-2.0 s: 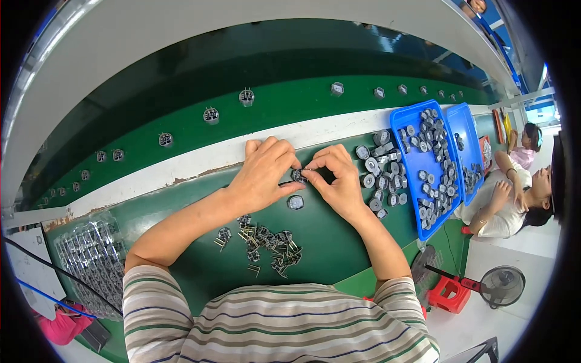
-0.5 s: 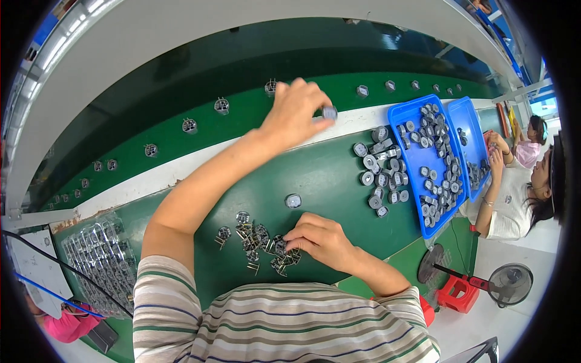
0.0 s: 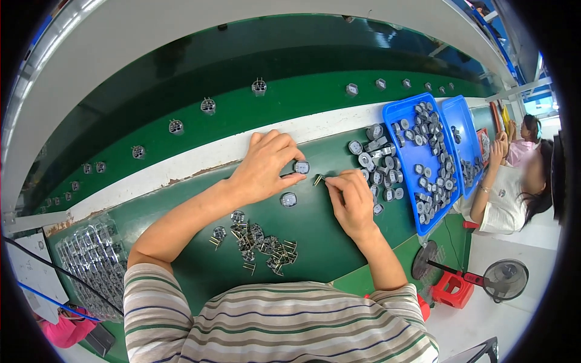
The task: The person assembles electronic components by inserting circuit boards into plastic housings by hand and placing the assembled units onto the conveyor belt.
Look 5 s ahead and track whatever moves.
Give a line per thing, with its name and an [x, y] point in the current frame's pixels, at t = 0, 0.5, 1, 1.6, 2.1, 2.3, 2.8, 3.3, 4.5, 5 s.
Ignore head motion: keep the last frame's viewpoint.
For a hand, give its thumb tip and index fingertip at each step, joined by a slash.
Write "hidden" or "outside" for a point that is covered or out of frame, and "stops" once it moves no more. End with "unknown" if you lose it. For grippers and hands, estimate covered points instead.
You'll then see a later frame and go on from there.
grey plastic housing: [301, 167] [299, 166] [295, 168] [271, 100] [267, 99] [266, 98] [262, 97] [258, 90] [193, 110] [193, 110]
grey plastic housing: [351, 90] [351, 90] [351, 90] [351, 90] [351, 90] [351, 90] [351, 90] [351, 90] [302, 172] [265, 92]
small pronged circuit board: [319, 180] [323, 174] [294, 166] [268, 99] [266, 98] [265, 97] [263, 96] [258, 89] [193, 108] [193, 108]
small pronged circuit board: hidden hidden hidden hidden [296, 249] [291, 256] [326, 193] [324, 198] [303, 171] [266, 90]
left hand: [299, 178]/[300, 162] [299, 179]/[300, 161] [301, 179]/[299, 162] [278, 108]/[274, 95] [294, 128]/[304, 105] [284, 123]/[294, 102] [271, 109]/[264, 86] [266, 100]/[261, 70] [304, 184]/[302, 167] [267, 105]/[264, 88]
right hand: [331, 186]/[330, 178] [331, 177]/[332, 171] [307, 165]/[309, 160] [286, 227]/[284, 207] [298, 259]/[293, 242] [296, 256]/[294, 246] [321, 203]/[322, 197] [322, 197]/[323, 190] [310, 171]/[314, 166] [284, 247]/[282, 234]

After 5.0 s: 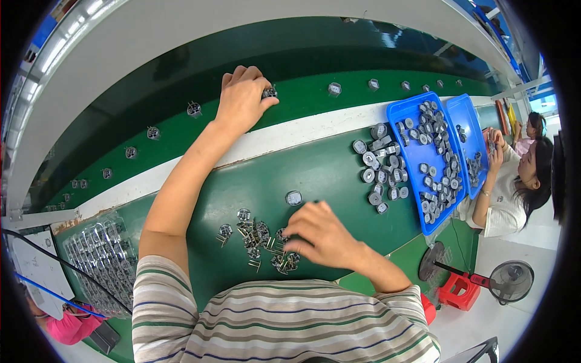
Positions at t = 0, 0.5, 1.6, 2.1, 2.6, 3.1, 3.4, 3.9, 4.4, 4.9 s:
grey plastic housing: [270, 93] [228, 101] stops
grey plastic housing: [334, 89] [334, 89] [305, 162] [303, 164] [298, 164] [268, 95] [261, 94] [249, 92] stops
grey plastic housing: [373, 84] [373, 84] [373, 84] [373, 84] [373, 84] [373, 84] [373, 84] [337, 122] [298, 162] [296, 165]
small pronged circuit board: [270, 92] [228, 100] stops
small pronged circuit board: hidden [280, 252] [326, 174] [312, 168] [297, 162] [267, 93] [261, 92] [249, 90] stops
small pronged circuit board: hidden hidden hidden hidden hidden hidden [278, 266] [290, 241] [319, 192] [299, 165]
left hand: [274, 106]/[270, 89] [325, 102]/[329, 82] [308, 177]/[309, 157] [307, 178]/[307, 160] [307, 177]/[306, 160] [272, 106]/[269, 88] [297, 93]/[297, 69] [331, 113]/[337, 103] [302, 177]/[307, 150] [298, 180]/[298, 159]
right hand: [289, 246]/[288, 232] [279, 257]/[278, 245] [340, 184]/[335, 171] [322, 172]/[323, 166] [313, 164]/[317, 159] [286, 244]/[280, 222] [284, 278]/[274, 262] [299, 237]/[300, 235] [324, 187]/[328, 183] [306, 163]/[311, 159]

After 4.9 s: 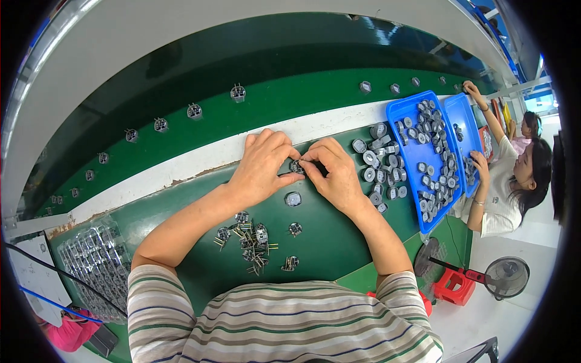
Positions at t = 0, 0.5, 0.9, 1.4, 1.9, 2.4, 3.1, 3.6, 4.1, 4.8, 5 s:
grey plastic housing: [296, 167] [294, 168] [292, 166] [290, 167] [293, 168] [256, 100] [203, 123] stops
grey plastic housing: [292, 199] [292, 199] [292, 199] [292, 199] [292, 199] [292, 199] [293, 193] [290, 194] [290, 196] [266, 97] [266, 101]
small pronged circuit board: [298, 166] [296, 167] [293, 165] [291, 166] [294, 166] [256, 98] [203, 121] stops
small pronged circuit board: [295, 229] [295, 229] [295, 229] [295, 229] [295, 229] [296, 230] [334, 207] [291, 194] [290, 196] [266, 95] [266, 99]
pile of pronged circuit boards: [254, 240] [254, 240] [254, 240] [254, 240] [254, 240] [254, 240] [254, 240] [254, 240] [254, 240] [243, 229] [253, 226]
left hand: [296, 180]/[296, 159] [295, 179]/[295, 161] [297, 179]/[296, 161] [300, 179]/[296, 162] [297, 177]/[296, 159] [264, 106]/[255, 86] [295, 205]/[295, 182] [293, 205]/[289, 187] [293, 204]/[291, 188] [276, 101]/[267, 88] [277, 98]/[269, 82]
right hand: [305, 163]/[309, 159] [306, 164]/[313, 165] [304, 166]/[310, 163] [306, 163]/[310, 161] [308, 169]/[313, 163] [300, 233]/[299, 226] [335, 205]/[333, 199] [301, 192]/[301, 185] [303, 196]/[299, 189] [250, 279]/[229, 257] [262, 261]/[247, 239]

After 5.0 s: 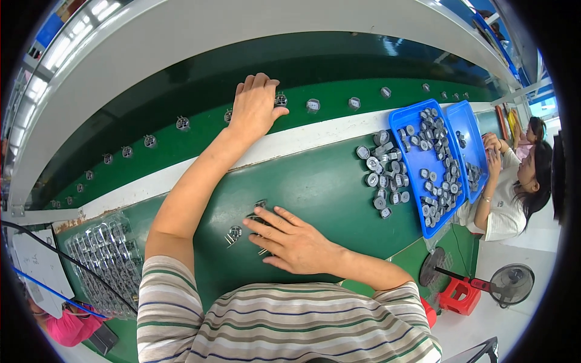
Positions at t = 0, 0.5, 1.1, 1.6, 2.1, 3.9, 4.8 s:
grey plastic housing: [313, 105] [305, 111] [307, 145] [315, 165] [314, 165] [208, 133] [208, 133]
grey plastic housing: [354, 103] [354, 103] [354, 103] [354, 103] [354, 103] [314, 173] [311, 171]
small pronged circuit board: hidden [291, 201] [332, 166] [328, 169] [317, 168] [208, 132] [208, 132]
small pronged circuit board: hidden hidden hidden hidden hidden [326, 187] [312, 170]
pile of pronged circuit boards: [261, 227] [290, 221] stops
left hand: [284, 108]/[277, 92] [305, 120]/[308, 108] [306, 157]/[307, 135] [311, 174]/[311, 156] [315, 172]/[314, 157] [308, 180]/[312, 161] [308, 178]/[308, 161]
right hand: [267, 261]/[254, 239] [299, 204]/[295, 198] [327, 161]/[323, 151] [324, 160]/[328, 156] [319, 163]/[326, 160] [329, 183]/[333, 179] [316, 167]/[321, 162]

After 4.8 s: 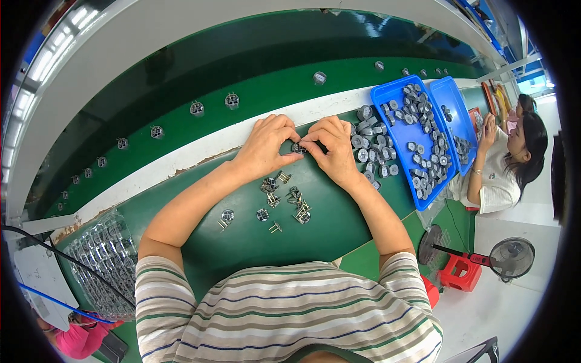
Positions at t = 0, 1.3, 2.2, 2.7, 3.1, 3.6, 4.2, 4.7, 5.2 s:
grey plastic housing: [298, 148] [171, 121] stops
grey plastic housing: [320, 78] [306, 84] [293, 129] [264, 85] [259, 91] stops
grey plastic housing: hidden hidden hidden hidden [352, 131] [315, 140] [303, 144] stops
grey plastic housing: hidden hidden hidden hidden hidden [291, 138] [282, 143] [286, 145] [284, 147]
small pronged circuit board: [300, 148] [171, 120] stops
small pronged circuit board: hidden [317, 150] [294, 129] [264, 84] [259, 89] stops
small pronged circuit board: hidden hidden hidden [294, 196] [293, 200] [306, 189] hidden hidden hidden
left hand: [296, 159]/[295, 141] [307, 87]/[309, 74] [297, 138]/[292, 120] [265, 90]/[260, 80] [339, 135]/[352, 119] [295, 146]/[295, 132] [288, 153]/[291, 137] [292, 156]/[292, 141] [290, 156]/[297, 139]
right hand: [304, 146]/[308, 141] [311, 154]/[320, 149] [302, 123]/[306, 118] [296, 186]/[298, 172] [294, 205]/[296, 195] [304, 193]/[305, 186] [298, 155]/[301, 137] [304, 152]/[304, 139] [300, 157]/[303, 146]

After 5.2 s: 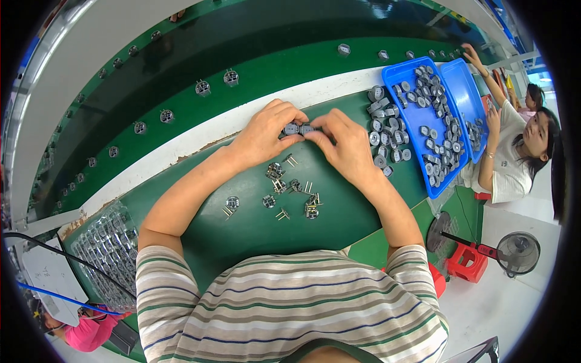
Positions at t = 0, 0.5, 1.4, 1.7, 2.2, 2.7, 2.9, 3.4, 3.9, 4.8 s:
grey plastic housing: [306, 130] [305, 128] [299, 135] [300, 136] [302, 133] [251, 74] [239, 76] stops
grey plastic housing: [290, 130] [291, 131] [293, 136] [294, 138] [283, 139] [271, 140] [271, 142] [289, 135] [294, 136] [289, 116]
small pronged circuit board: hidden [325, 141] [303, 137] [303, 137] [303, 131] [251, 72] [239, 74] stops
small pronged circuit board: hidden hidden hidden [312, 198] [312, 198] [309, 194] [307, 189] [321, 146] [295, 135] [289, 114]
left hand: [297, 139]/[304, 120] [302, 139]/[305, 122] [306, 149]/[305, 133] [306, 150]/[305, 134] [304, 140]/[303, 125] [251, 88]/[252, 76] [263, 144]/[279, 131] [293, 148]/[296, 122] [294, 148]/[296, 125] [289, 126]/[291, 101]
right hand: [308, 140]/[311, 128] [329, 146]/[333, 140] [317, 136]/[317, 131] [318, 135]/[317, 130] [321, 151]/[325, 138] [314, 196]/[317, 191] [318, 190]/[319, 185] [328, 150]/[332, 142] [302, 132]/[304, 126] [310, 153]/[310, 140]

